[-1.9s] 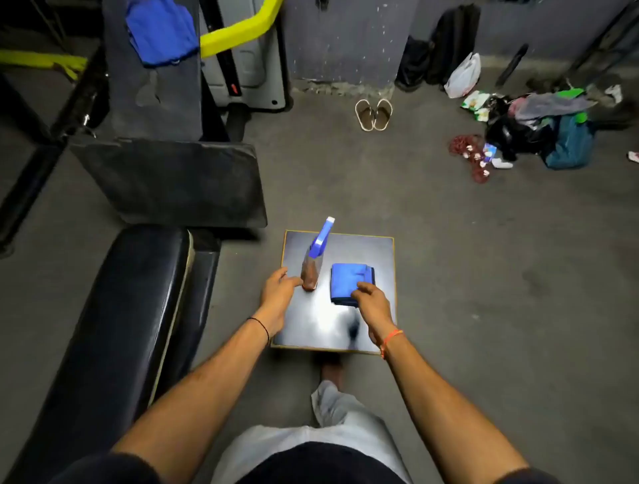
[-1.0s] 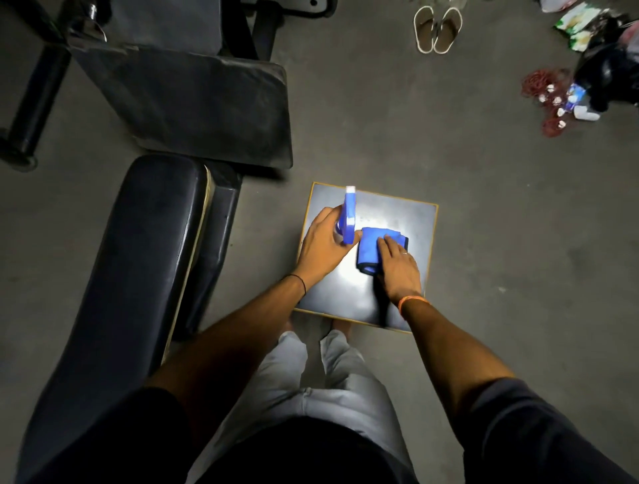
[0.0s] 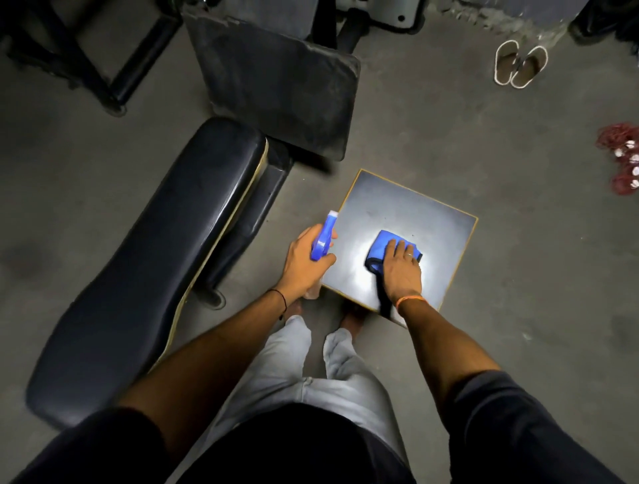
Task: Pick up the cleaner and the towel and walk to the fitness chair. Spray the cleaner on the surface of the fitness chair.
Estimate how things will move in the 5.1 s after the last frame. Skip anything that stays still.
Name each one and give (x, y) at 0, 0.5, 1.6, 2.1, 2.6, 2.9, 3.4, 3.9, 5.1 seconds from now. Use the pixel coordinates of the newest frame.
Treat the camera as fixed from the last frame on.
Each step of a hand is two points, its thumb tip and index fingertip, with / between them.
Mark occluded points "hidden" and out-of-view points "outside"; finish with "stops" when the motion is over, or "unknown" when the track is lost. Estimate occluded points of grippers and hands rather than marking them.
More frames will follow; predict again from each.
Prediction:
spray bottle with blue trigger head: (319, 255) (269, 268) (120, 319) (120, 301) (115, 319) (105, 338) (106, 344) (110, 340) (130, 429)
blue towel with dark trim: (390, 253) (325, 247) (168, 261) (139, 235) (155, 243) stops
left hand: (333, 257)/(333, 240) (283, 261)/(277, 254) (117, 304)/(107, 299) (110, 281)/(103, 279) (107, 303)/(99, 296) (94, 318)/(94, 318) (93, 324)/(95, 330) (97, 318)/(98, 321) (102, 412)/(113, 416)
right hand: (386, 264)/(398, 243) (334, 250)/(326, 243) (156, 259)/(156, 257) (138, 234)/(131, 226) (164, 259)/(150, 244) (153, 269)/(147, 249) (151, 272)/(143, 251) (122, 281)/(111, 277) (106, 316)/(85, 309)

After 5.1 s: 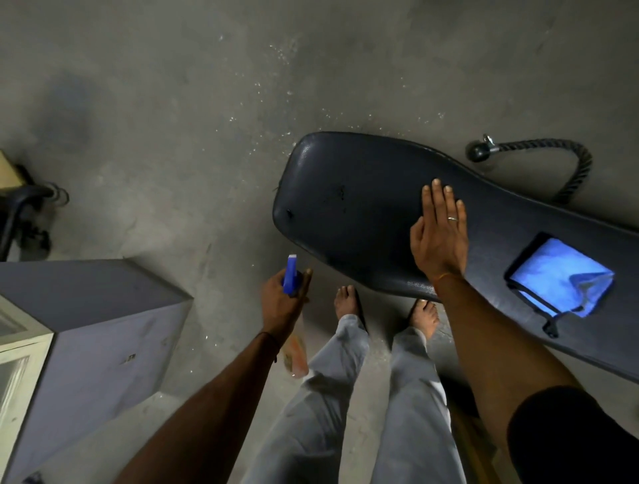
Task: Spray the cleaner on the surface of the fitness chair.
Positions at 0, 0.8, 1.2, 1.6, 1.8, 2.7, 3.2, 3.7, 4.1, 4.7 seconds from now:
spray bottle with blue trigger head: (292, 304) (305, 273) (313, 276) (331, 308) (332, 321) (374, 298) (382, 309) (417, 312) (424, 315) (416, 322)
left hand: (309, 274)/(305, 285) (323, 244)/(320, 254) (339, 254)/(335, 262) (356, 291)/(350, 304) (360, 306)/(354, 314) (415, 282)/(397, 292) (420, 292)/(415, 267) (419, 321)/(424, 251) (351, 278)/(371, 205) (351, 276)/(371, 206)
right hand: (425, 221)/(433, 189) (426, 221)/(433, 190) (425, 221)/(433, 190) (424, 220)/(433, 190) (426, 219)/(433, 190) (466, 238)/(460, 225) (400, 321)/(407, 291) (409, 299)/(430, 269) (409, 288)/(419, 288) (405, 292)/(410, 302)

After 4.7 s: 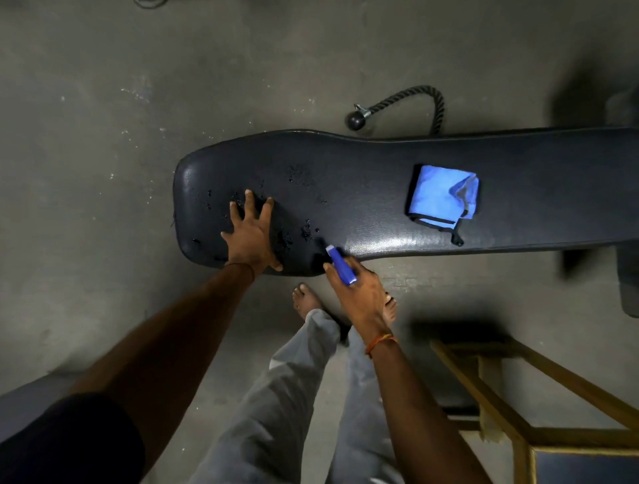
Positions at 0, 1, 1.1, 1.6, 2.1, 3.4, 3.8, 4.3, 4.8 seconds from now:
spray bottle with blue trigger head: (349, 285) (371, 301) (379, 293) (409, 307) (416, 255) (521, 214) (547, 199) (538, 194) (532, 193)
left hand: (280, 273)/(269, 201) (280, 274)/(270, 202) (280, 274)/(270, 203) (281, 274)/(270, 202) (282, 275)/(271, 202) (401, 239)/(388, 171) stops
right hand: (328, 263)/(338, 271) (351, 279)/(358, 291) (362, 269)/(367, 278) (399, 282)/(403, 291) (408, 231)/(409, 243) (507, 192)/(537, 176) (519, 156)/(564, 123) (504, 153)/(552, 126) (455, 181)/(466, 169)

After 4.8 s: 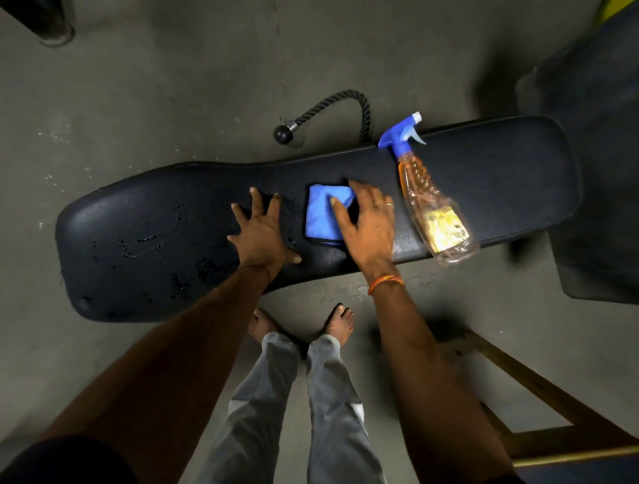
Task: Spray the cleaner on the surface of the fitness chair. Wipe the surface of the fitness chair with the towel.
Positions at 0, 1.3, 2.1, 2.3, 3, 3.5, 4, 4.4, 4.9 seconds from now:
blue towel with dark trim: (332, 213) (294, 211) (278, 200) (273, 228) (249, 224) (242, 245) (223, 257) (217, 267) (204, 259)
left hand: (300, 265)/(278, 197) (274, 201)/(266, 181) (289, 190)/(278, 161) (281, 228)/(272, 194) (257, 213)/(244, 183) (246, 241)/(233, 208) (227, 249)/(210, 218) (222, 262)/(204, 232) (208, 255)/(190, 224)
right hand: (337, 200)/(352, 185) (305, 262)/(318, 262) (320, 197)/(325, 170) (319, 196)/(325, 169) (320, 197)/(326, 168) (285, 190)/(290, 163) (275, 193)/(282, 161) (266, 204)/(271, 167) (269, 199)/(270, 167)

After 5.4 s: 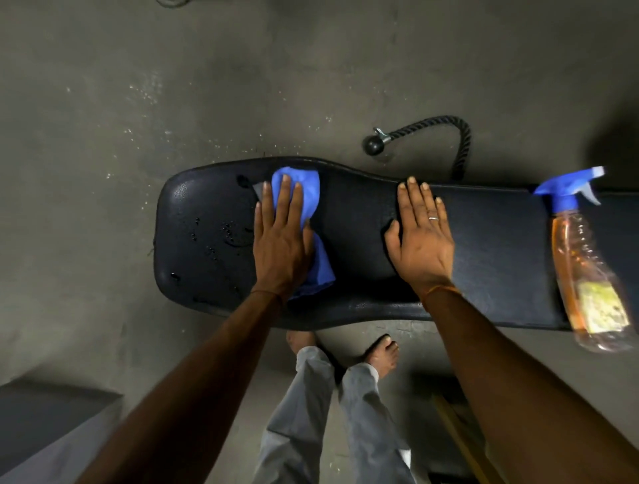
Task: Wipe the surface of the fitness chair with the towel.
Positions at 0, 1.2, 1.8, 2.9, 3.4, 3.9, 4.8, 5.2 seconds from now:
blue towel with dark trim: (297, 232) (263, 211) (231, 244) (195, 247) (182, 206) (193, 198) (186, 259) (201, 198)
left hand: (308, 223)/(294, 188) (273, 203)/(257, 172) (239, 236)/(225, 201) (200, 239)/(185, 208) (179, 184)/(170, 166) (192, 172)/(182, 153) (191, 250)/(175, 224) (196, 171)/(193, 158)
right hand: (400, 222)/(411, 187) (346, 223)/(363, 188) (346, 222)/(364, 188) (284, 218)/(292, 183) stops

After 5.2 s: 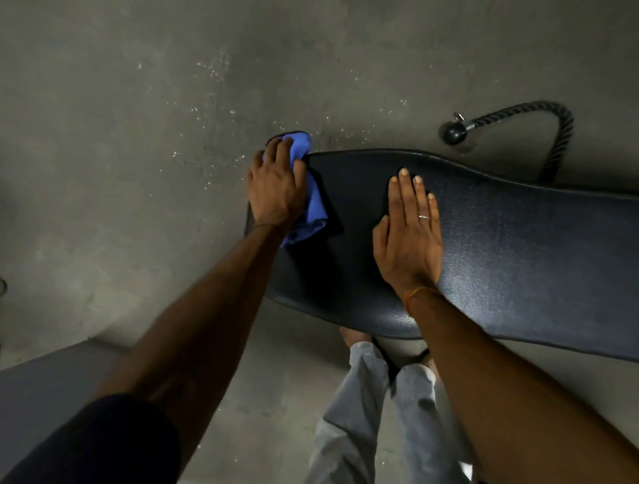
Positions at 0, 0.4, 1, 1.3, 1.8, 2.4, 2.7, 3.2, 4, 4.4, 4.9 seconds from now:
blue towel with dark trim: (295, 190) (271, 247) (356, 220) (388, 267) (379, 259) (464, 249) (431, 240) (516, 277) (473, 261) (468, 253) (474, 253)
left hand: (296, 161)/(288, 145) (271, 241)/(250, 215) (373, 217)/(356, 175) (411, 267)/(395, 224) (312, 233)/(292, 201) (312, 234)/(291, 200) (360, 224)/(333, 189) (418, 229)/(392, 190) (501, 242)/(494, 194) (527, 249)/(514, 203) (528, 246)/(518, 201)
right hand: (389, 216)/(402, 179) (389, 217)/(402, 179) (441, 217)/(429, 192) (490, 225)/(455, 206) (346, 260)/(360, 222) (446, 244)/(473, 210) (412, 240)/(420, 201) (492, 276)/(524, 242) (577, 288)/(573, 252) outside outside

